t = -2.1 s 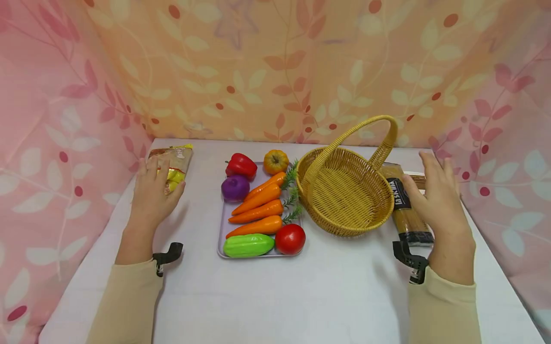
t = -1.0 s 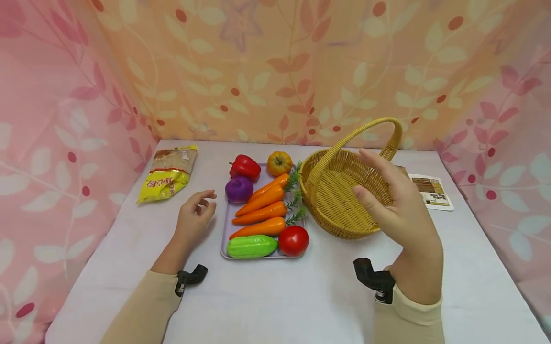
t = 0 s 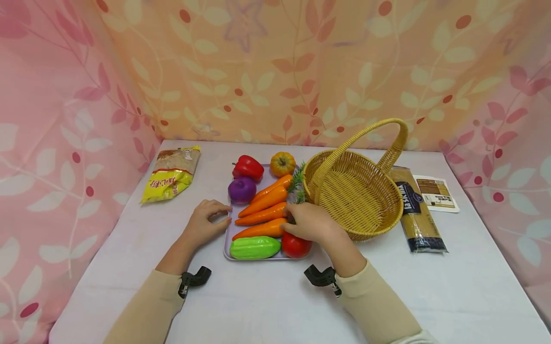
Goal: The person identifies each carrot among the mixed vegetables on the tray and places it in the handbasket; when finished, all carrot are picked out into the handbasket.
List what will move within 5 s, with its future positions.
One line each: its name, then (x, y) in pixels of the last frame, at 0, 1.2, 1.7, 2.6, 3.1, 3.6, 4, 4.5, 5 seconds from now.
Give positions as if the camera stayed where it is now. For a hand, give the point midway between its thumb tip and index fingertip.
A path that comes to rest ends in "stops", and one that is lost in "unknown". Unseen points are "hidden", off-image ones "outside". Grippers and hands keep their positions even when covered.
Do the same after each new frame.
orange toy carrot: (266, 214) (275, 212) (356, 207) (372, 174) (355, 181) (352, 185) stops
right hand: (281, 223) (299, 216) (388, 216) (388, 176) (367, 192) (369, 188) (376, 171) (348, 187) (283, 217)

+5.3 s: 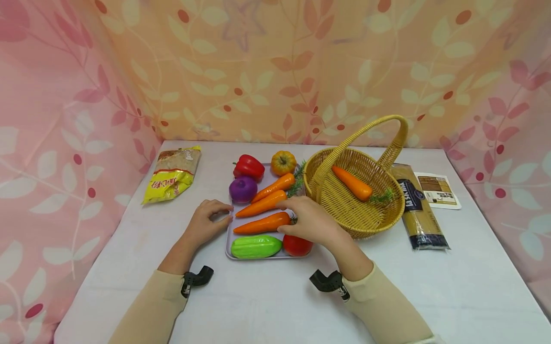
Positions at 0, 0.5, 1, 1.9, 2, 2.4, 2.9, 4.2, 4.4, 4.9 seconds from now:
orange toy carrot: (265, 225) (264, 224) (268, 212) (360, 184) (376, 182) (398, 174) (369, 176) (340, 196) stops
right hand: (276, 220) (278, 221) (284, 211) (387, 194) (401, 192) (418, 181) (382, 181) (349, 203) (347, 201) (361, 178)

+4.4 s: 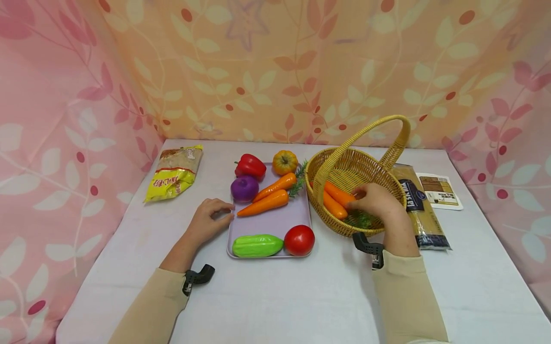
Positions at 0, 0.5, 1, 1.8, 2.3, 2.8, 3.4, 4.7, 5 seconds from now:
orange toy carrot: (267, 203) (267, 203) (267, 203) (267, 203) (266, 204) (264, 214) (267, 210) (423, 177) (410, 174)
right hand: (349, 200) (363, 178) (343, 184) (274, 208) (278, 202) (278, 210) (284, 211) (456, 188) (433, 184)

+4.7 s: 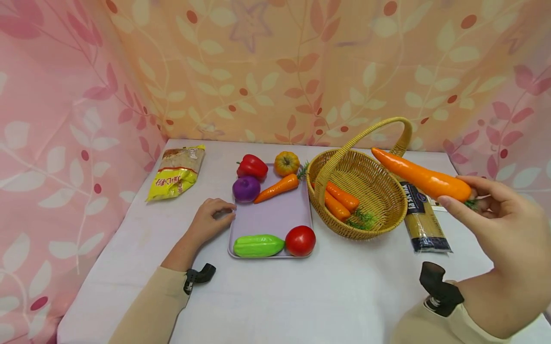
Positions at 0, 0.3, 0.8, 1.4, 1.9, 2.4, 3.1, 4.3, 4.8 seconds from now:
orange toy carrot: (424, 178) (411, 175) (368, 180) (347, 187) stops
orange toy carrot: (280, 187) (280, 187) (280, 187) (280, 187) (280, 187) (280, 187) (280, 187) (266, 199) (260, 208)
right hand: (457, 190) (434, 185) (381, 185) (361, 194) (372, 182) (381, 172) (305, 202) (280, 193) (273, 200)

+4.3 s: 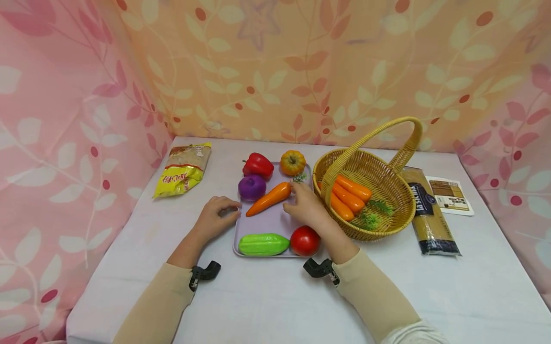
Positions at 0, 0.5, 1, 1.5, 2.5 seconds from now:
orange toy carrot: (271, 198) (265, 207) (265, 217) (270, 216) (411, 176)
right hand: (286, 192) (278, 199) (278, 208) (281, 217) (435, 187)

